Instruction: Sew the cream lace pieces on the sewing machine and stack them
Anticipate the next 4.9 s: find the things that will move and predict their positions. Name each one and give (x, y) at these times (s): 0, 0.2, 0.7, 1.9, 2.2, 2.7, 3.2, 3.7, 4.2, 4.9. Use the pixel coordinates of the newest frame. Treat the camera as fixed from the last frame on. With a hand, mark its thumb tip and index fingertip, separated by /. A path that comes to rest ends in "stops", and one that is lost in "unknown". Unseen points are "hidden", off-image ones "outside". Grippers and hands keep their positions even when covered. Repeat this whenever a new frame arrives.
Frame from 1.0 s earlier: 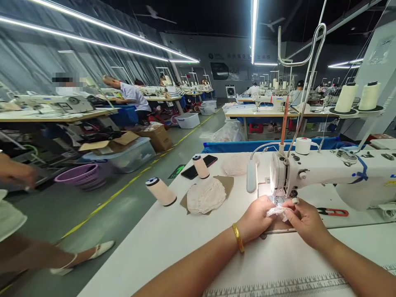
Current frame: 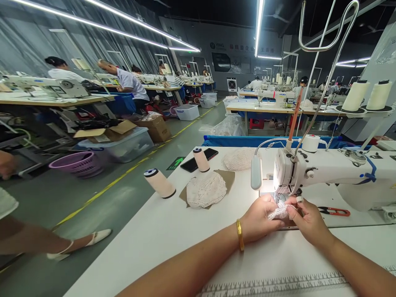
cream lace piece: (280, 211) (278, 213) (279, 213) (280, 203) (281, 202) (276, 205) (275, 199) (273, 198) (271, 193) (271, 213)
left hand: (282, 224)/(277, 225) (286, 223)/(278, 225) (275, 233)/(279, 239) (278, 216)/(280, 222) (281, 209)/(278, 219) (276, 226)/(282, 230) (273, 214)/(278, 219) (271, 216)/(277, 220) (273, 209)/(276, 213) (274, 210)/(261, 216)
right hand: (288, 206)/(285, 208) (288, 209)/(283, 212) (287, 227)/(283, 236) (287, 211)/(285, 217) (286, 205)/(283, 211) (293, 222)/(283, 230) (293, 214)/(282, 218) (292, 214)/(282, 217) (292, 208)/(282, 210) (291, 212)/(279, 211)

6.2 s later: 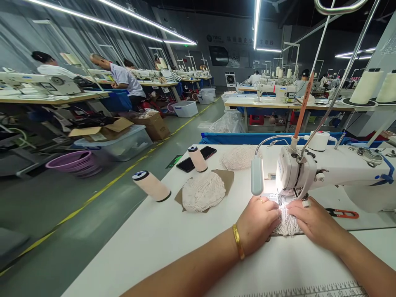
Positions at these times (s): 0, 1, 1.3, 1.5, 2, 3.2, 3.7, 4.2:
cream lace piece: (285, 220) (281, 205) (278, 200) (277, 196) (276, 195) (267, 236) (273, 234) (274, 234)
left hand: (279, 217)/(280, 218) (276, 225)/(281, 230) (275, 219)/(281, 222) (276, 214)/(278, 218) (274, 212)/(276, 205) (268, 218)/(273, 211) (278, 220)/(273, 224) (280, 220)/(274, 226)
right hand: (300, 215)/(288, 215) (297, 225)/(286, 229) (296, 218)/(284, 220) (298, 213)/(283, 213) (296, 209)/(283, 202) (281, 227)/(288, 235) (283, 220)/(283, 224) (284, 218)/(283, 223)

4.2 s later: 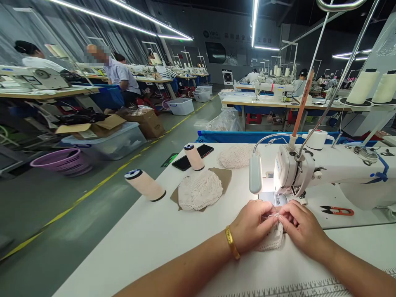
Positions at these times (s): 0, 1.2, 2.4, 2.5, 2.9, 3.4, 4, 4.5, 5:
cream lace piece: (272, 232) (274, 226) (274, 220) (274, 220) (273, 219) (273, 209) (277, 202) (275, 205) (274, 211)
left hand: (277, 218)/(271, 224) (274, 213)/(274, 209) (274, 212)/(275, 212) (275, 212)/(275, 212) (274, 210)/(276, 208) (268, 220)/(269, 228) (267, 204)/(272, 210) (279, 209)/(271, 214) (272, 222)/(275, 233)
right hand: (282, 216)/(281, 221) (285, 211)/(287, 216) (289, 209)/(280, 210) (289, 209)/(279, 210) (289, 208)/(280, 207) (285, 215)/(277, 212) (285, 202)/(284, 212) (283, 206)/(285, 218) (287, 219)/(291, 232)

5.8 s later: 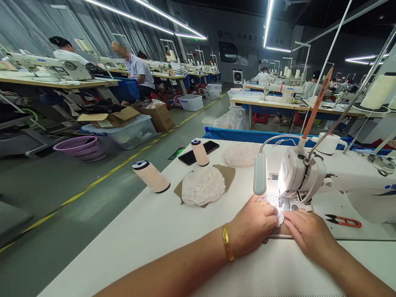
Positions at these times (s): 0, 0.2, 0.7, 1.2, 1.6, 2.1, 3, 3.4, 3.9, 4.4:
cream lace piece: (274, 209) (274, 207) (274, 205) (272, 203) (272, 198) (268, 220) (286, 217) (287, 212) (287, 207) (286, 204)
left hand: (274, 220)/(277, 227) (273, 219)/(275, 226) (271, 223)/(273, 231) (273, 215)/(272, 223) (274, 209)/(274, 217) (267, 200)/(263, 208) (276, 225)/(281, 229) (274, 221)/(277, 225) (275, 225)/(280, 228) (274, 214)/(276, 218)
right hand: (290, 219)/(282, 219) (290, 218)/(283, 218) (292, 220)/(282, 220) (290, 216)/(282, 216) (290, 214)/(283, 214) (279, 234)/(275, 225) (292, 225)/(290, 232) (292, 220)/(286, 226) (293, 224)/(284, 227) (292, 218)/(286, 224)

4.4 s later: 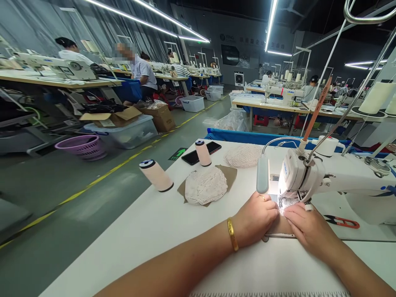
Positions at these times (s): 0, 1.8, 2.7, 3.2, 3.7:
cream lace piece: (286, 204) (248, 154) (244, 157) stops
cream lace piece: (205, 185) (205, 185) (208, 188) (208, 191) (282, 269)
left hand: (274, 214)/(276, 218) (259, 133)/(257, 135) (216, 205)/(215, 195) (218, 183)/(208, 192) (271, 230)/(272, 223)
right hand: (292, 218)/(286, 224) (288, 215)/(280, 207) (287, 217)/(282, 210) (290, 222)/(282, 217) (287, 249)/(280, 239)

